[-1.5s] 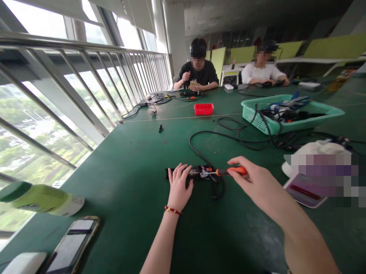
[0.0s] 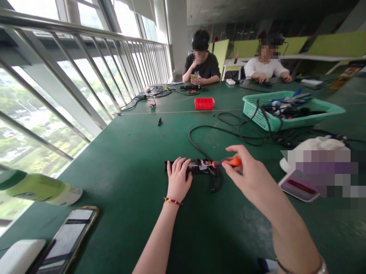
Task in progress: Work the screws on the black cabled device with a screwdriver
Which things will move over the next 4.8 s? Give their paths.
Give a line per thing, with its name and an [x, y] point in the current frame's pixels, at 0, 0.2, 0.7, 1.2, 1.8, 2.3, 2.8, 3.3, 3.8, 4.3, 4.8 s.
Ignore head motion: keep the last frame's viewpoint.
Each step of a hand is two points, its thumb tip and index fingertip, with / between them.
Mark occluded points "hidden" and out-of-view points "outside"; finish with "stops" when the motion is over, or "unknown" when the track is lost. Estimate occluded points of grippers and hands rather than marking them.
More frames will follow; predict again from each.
right hand: [225, 163]/[225, 152] [222, 160]/[221, 163] [223, 160]/[222, 156] [224, 159]/[223, 163] [225, 163]/[221, 155] [223, 160]/[224, 148] [222, 158]/[223, 154] [224, 158]/[224, 162] [223, 162]/[224, 153] [221, 163]/[225, 151] [220, 161]/[222, 159]

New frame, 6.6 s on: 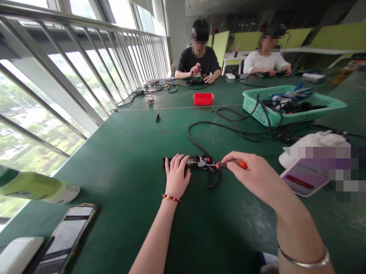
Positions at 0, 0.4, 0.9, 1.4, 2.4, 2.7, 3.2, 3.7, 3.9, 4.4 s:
right hand: [228, 164]/[223, 169] [231, 163]/[225, 167] [229, 163]/[224, 168] [230, 163]/[225, 168] [230, 157]/[228, 151] [234, 154]/[231, 163] [232, 159]/[228, 162] [234, 162]/[230, 162] [236, 164]/[231, 162] [233, 162]/[233, 160]

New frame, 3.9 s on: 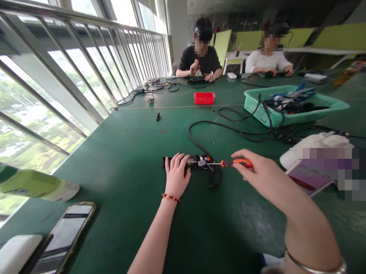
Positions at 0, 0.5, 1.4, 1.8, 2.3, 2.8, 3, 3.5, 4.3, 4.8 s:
right hand: [236, 164]/[232, 162] [234, 162]/[234, 160] [235, 160]/[237, 159] [235, 162]/[236, 161] [238, 163]/[236, 161] [236, 162]/[236, 162] [233, 158]/[239, 171] [233, 159]/[236, 158] [233, 159]/[244, 176] [233, 160]/[237, 167]

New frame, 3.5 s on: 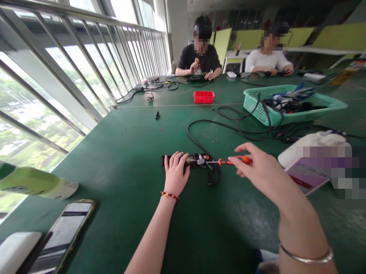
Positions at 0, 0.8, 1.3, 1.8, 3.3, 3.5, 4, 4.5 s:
right hand: [232, 158]/[234, 156] [231, 157]/[242, 174] [231, 158]/[236, 166] [232, 161]/[235, 167] [231, 162]/[230, 160] [229, 161]/[230, 159] [227, 160]/[229, 159] [227, 155]/[227, 153]

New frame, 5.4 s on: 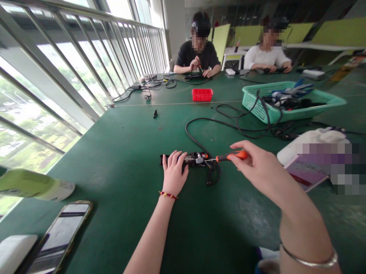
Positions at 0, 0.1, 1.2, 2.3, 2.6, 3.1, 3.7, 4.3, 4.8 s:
right hand: [232, 157]/[230, 152] [230, 157]/[228, 159] [229, 160]/[235, 164] [235, 166]/[233, 163] [227, 157]/[232, 170] [227, 158]/[231, 169] [231, 162]/[229, 153] [222, 158]/[231, 163] [220, 155]/[226, 164]

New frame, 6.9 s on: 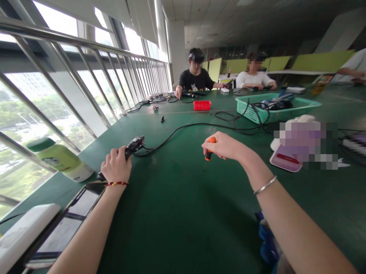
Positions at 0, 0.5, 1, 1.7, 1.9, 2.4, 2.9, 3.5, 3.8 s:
orange and black screwdriver: [209, 153] [197, 163] [201, 155] [227, 135] [220, 139] [215, 141] stops
black cabled device: [125, 154] [191, 150] [195, 150] [195, 150] [195, 150] [195, 150] [192, 151] stops
left hand: [130, 155]/[126, 148] [189, 155]/[188, 146] [154, 148]/[158, 145] [188, 173]/[192, 172] [191, 169]/[193, 169] [188, 165]/[192, 165] [191, 152]/[194, 152] [197, 148]/[199, 148] [197, 151]/[199, 150]
right hand: [204, 147]/[207, 155] [194, 170]/[201, 175] [199, 161]/[201, 167] [226, 127]/[225, 136] [216, 133]/[218, 142] [212, 133]/[212, 143] stops

